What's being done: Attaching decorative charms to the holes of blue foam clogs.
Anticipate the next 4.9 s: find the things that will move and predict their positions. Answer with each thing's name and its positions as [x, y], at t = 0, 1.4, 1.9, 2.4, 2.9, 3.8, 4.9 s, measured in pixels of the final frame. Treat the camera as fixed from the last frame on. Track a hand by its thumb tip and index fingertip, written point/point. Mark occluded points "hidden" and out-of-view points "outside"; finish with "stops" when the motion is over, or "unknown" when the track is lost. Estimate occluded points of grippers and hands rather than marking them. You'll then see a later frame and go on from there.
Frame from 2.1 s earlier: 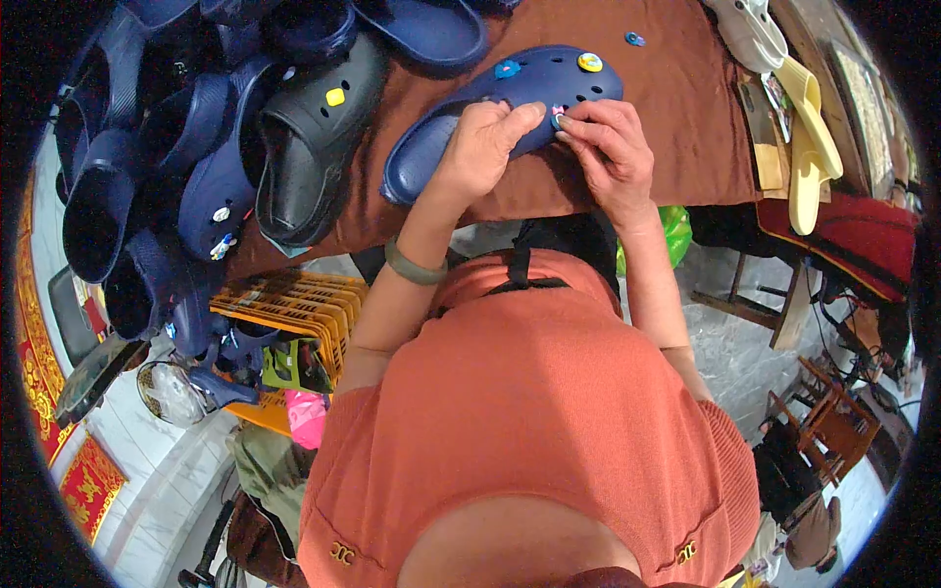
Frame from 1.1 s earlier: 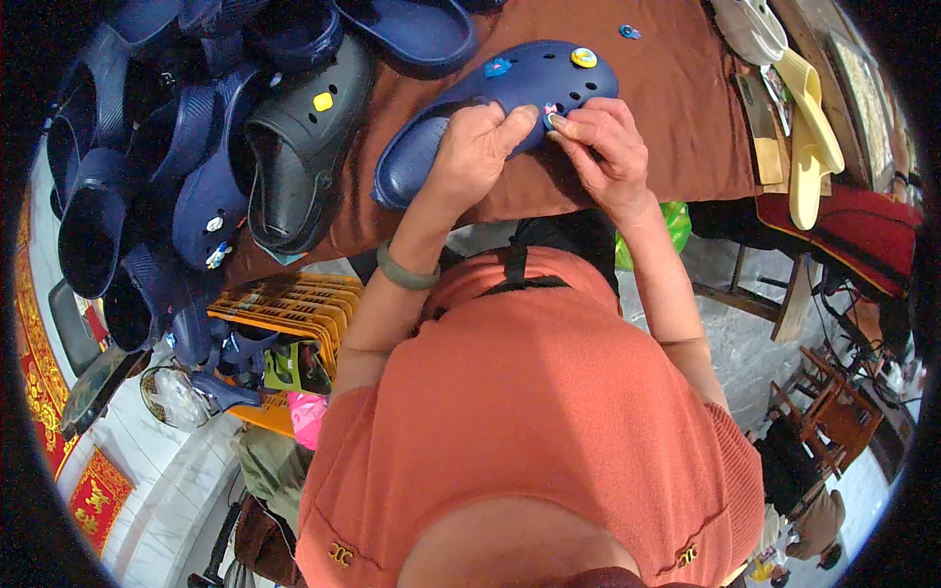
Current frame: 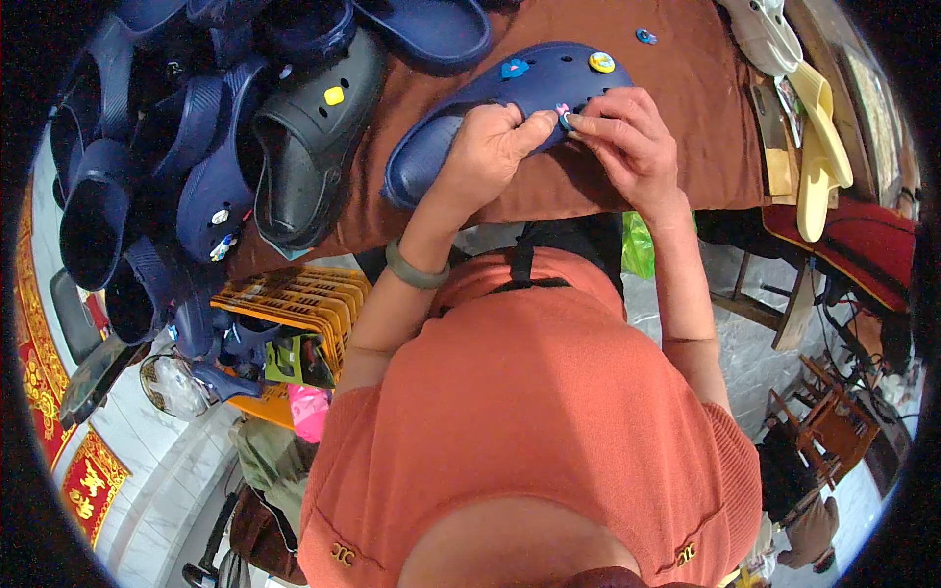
left hand: [554, 120]/[531, 147] [557, 138]/[535, 139] [555, 142]/[533, 139] [548, 147]/[544, 137] [556, 143]/[540, 139] [553, 142]/[532, 143] [543, 115]/[537, 128]
right hand: [583, 137]/[578, 119] [585, 145]/[575, 124] [584, 154]/[574, 129] [585, 159]/[571, 129] [589, 167]/[566, 129] [589, 162]/[565, 128] [578, 129]/[575, 117]

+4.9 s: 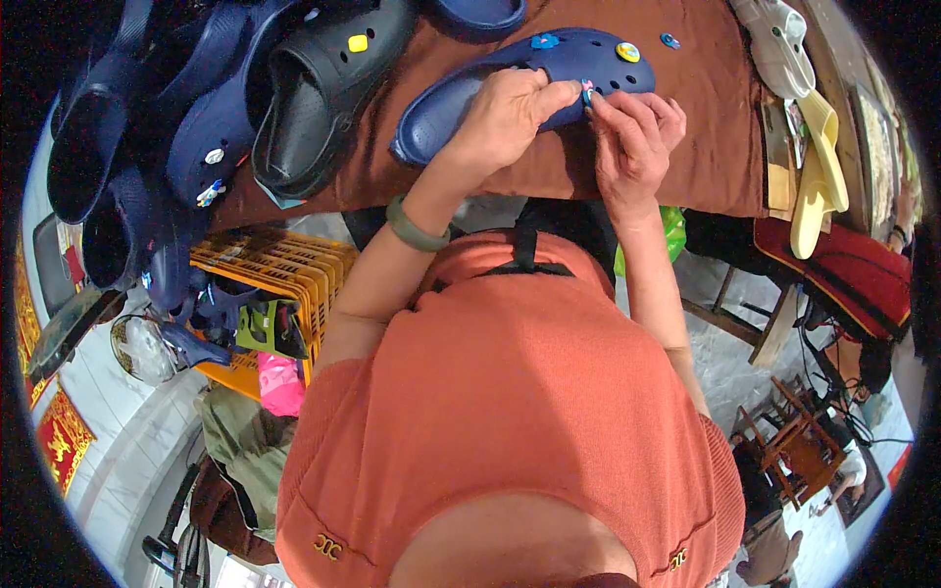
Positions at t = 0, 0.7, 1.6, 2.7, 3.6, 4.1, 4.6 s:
lollipop charm with pink bow: [669, 41] [669, 41] [680, 52] [610, 84] stops
left hand: [566, 93]/[556, 107] [570, 102]/[562, 102] [582, 101]/[562, 112] [583, 103]/[576, 109] [582, 106]/[571, 112] [583, 106]/[565, 118] [582, 110]/[554, 125]
right hand: [598, 113]/[597, 99] [592, 137]/[584, 107] [677, 59]/[680, 50] [619, 101]/[623, 90] [608, 94]/[617, 89] [613, 88]/[632, 50] [604, 88]/[626, 50]

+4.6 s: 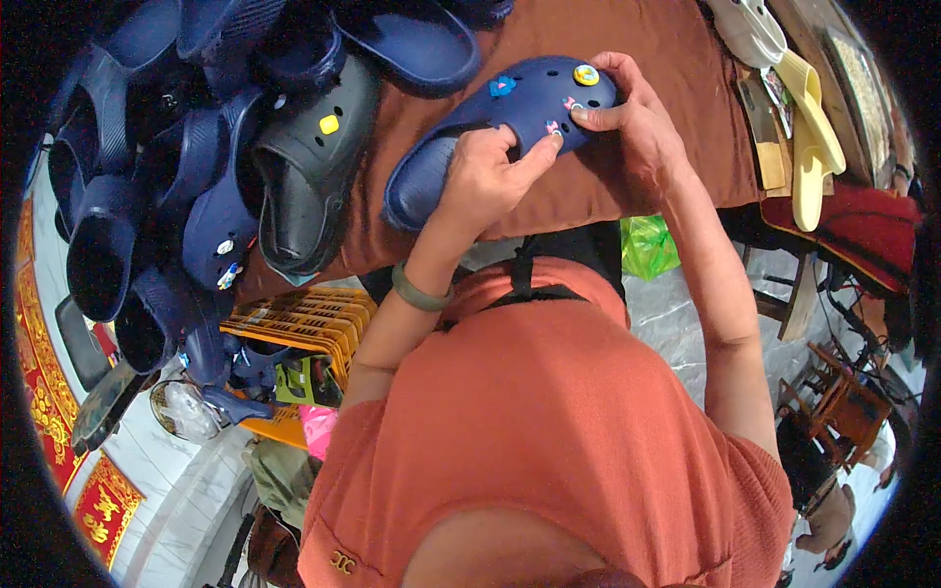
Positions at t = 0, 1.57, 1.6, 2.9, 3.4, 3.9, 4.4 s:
round yellow charm: [585, 73] [585, 73] [585, 73] [610, 74] [627, 76] [651, 136] [645, 133]
left hand: [554, 144]/[531, 162] [556, 143]/[523, 163] [556, 142]/[523, 164] [550, 136]/[534, 142] [553, 138]/[532, 156] [553, 146]/[525, 166] [555, 145]/[524, 170]
right hand: [573, 113]/[588, 66] [586, 114]/[574, 74] [585, 115]/[573, 73] [601, 85]/[592, 63] [616, 83]/[613, 58] [641, 136]/[656, 124] [647, 137]/[654, 124]

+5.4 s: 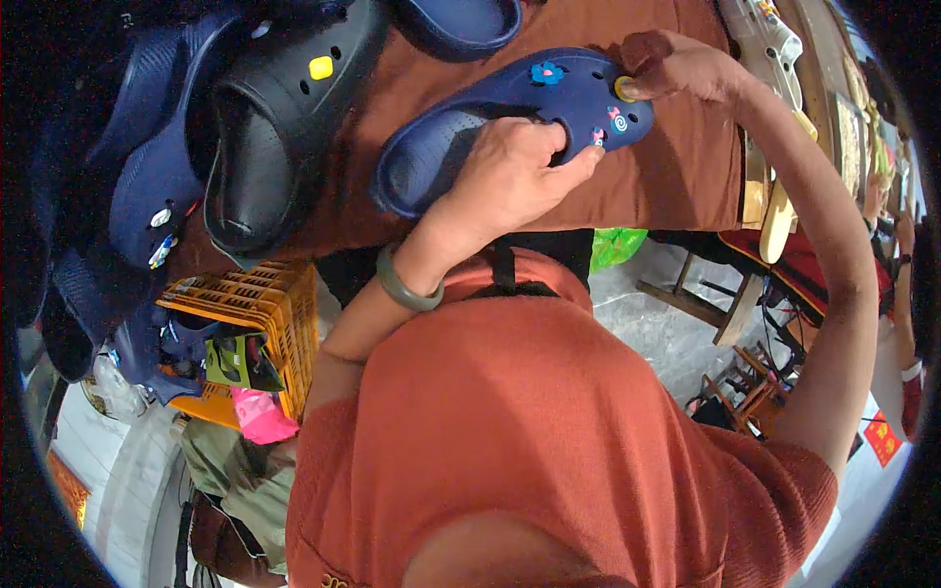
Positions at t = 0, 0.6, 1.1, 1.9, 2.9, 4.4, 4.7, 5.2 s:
navy foam clog with blue flower charm: [515, 116] [510, 121] [506, 122] [583, 151] [531, 123] [543, 111] stops
round yellow charm: [626, 88] [639, 101] [608, 85] [707, 140] [680, 50] [672, 57] stops
left hand: [599, 154]/[558, 164] [611, 161]/[549, 172] [598, 160]/[555, 167] [626, 218]/[634, 204] [611, 106]/[618, 101] [593, 101]/[603, 106] [596, 133]/[586, 156] [587, 131]/[567, 158]
right hand: [628, 100]/[634, 86] [641, 99]/[648, 98] [608, 81]/[604, 64] [707, 145]/[709, 132] [682, 52]/[678, 47] [604, 153]/[613, 119] [601, 140]/[614, 131] [599, 146]/[622, 124]

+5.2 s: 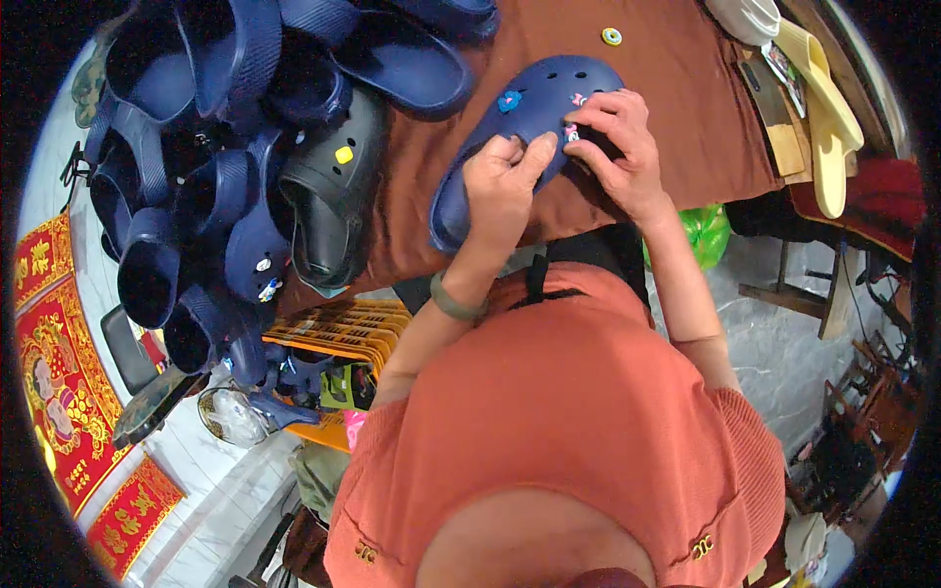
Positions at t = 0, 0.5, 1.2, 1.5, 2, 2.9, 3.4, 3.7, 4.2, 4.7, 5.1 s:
navy foam clog with blue flower charm: [522, 140] [539, 153] [504, 113] [500, 111] [509, 116] [516, 112] [505, 120] stops
navy foam clog with cartoon charms: hidden hidden hidden hidden hidden hidden hidden hidden hidden [632, 49] [693, 149]
round yellow charm: [612, 35] [612, 35] [613, 36] [598, 32] hidden hidden hidden hidden hidden [730, 109] [748, 195]
left hand: [547, 138]/[539, 167] [578, 192]/[586, 183] [549, 113]/[528, 135] [539, 109]/[524, 133] [569, 124]/[547, 127] [573, 121]/[557, 121] [360, 61]/[362, 45] unknown
right hand: [572, 146]/[579, 119] [628, 103]/[620, 73] [617, 38]/[621, 23] [609, 46]/[611, 29] [607, 53]/[586, 27] [634, 24]/[636, 25] [633, 25]/[628, 18] [619, 27]/[615, 22] [593, 37]/[590, 35] [750, 77]/[698, 59] [777, 166]/[746, 155]

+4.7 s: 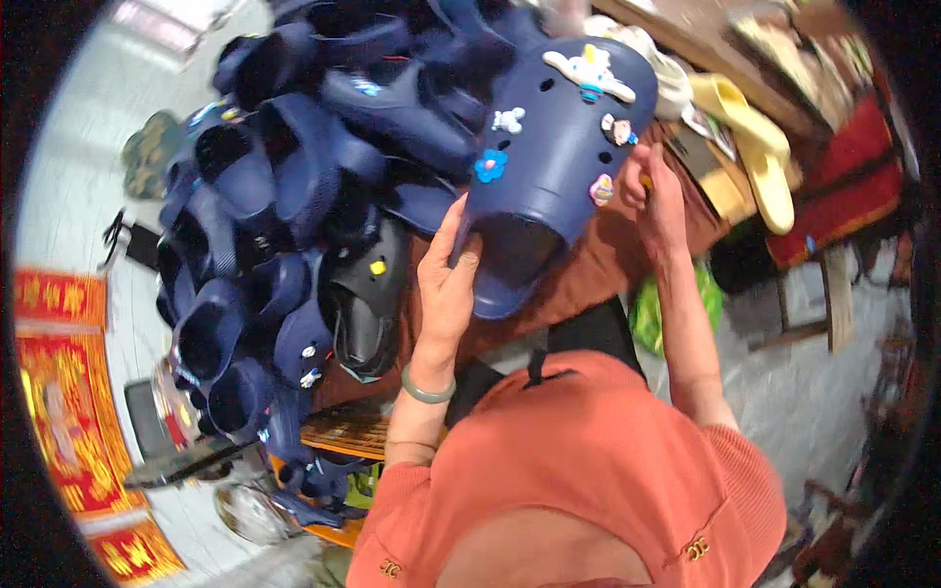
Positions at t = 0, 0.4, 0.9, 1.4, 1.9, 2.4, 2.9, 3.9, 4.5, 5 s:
navy foam clog with blue flower charm: [494, 237] [494, 237] [494, 237] [506, 223] [534, 244] [531, 242] [502, 212] stops
navy foam clog with cartoon charms: [556, 165] [626, 223] [610, 241] [600, 244] [619, 251] [616, 253] [572, 243] [573, 231] [581, 235] [577, 239]
round yellow charm: [645, 181] [681, 243] hidden hidden hidden hidden [616, 306] hidden hidden hidden
white long-eared character charm: [590, 73] [590, 73] [590, 73] [590, 73] [590, 73] [590, 73] [590, 73] [608, 183] [616, 147] [619, 158]
left hand: [479, 238]/[468, 194] [550, 275]/[547, 232] [570, 283]/[557, 252] [555, 283]/[512, 248] [553, 308]/[558, 286] [551, 308]/[555, 295] [511, 271]/[514, 246] [582, 225]/[594, 203] [587, 235]/[599, 221] [590, 235]/[603, 218]
right hand: [656, 148]/[618, 152] [702, 208]/[676, 212] [662, 226]/[658, 214] [625, 276]/[653, 216] [618, 306]/[654, 261] [608, 307]/[645, 264] [593, 295]/[619, 248] [627, 204]/[616, 172] [630, 150]/[630, 146] [612, 205]/[593, 171]

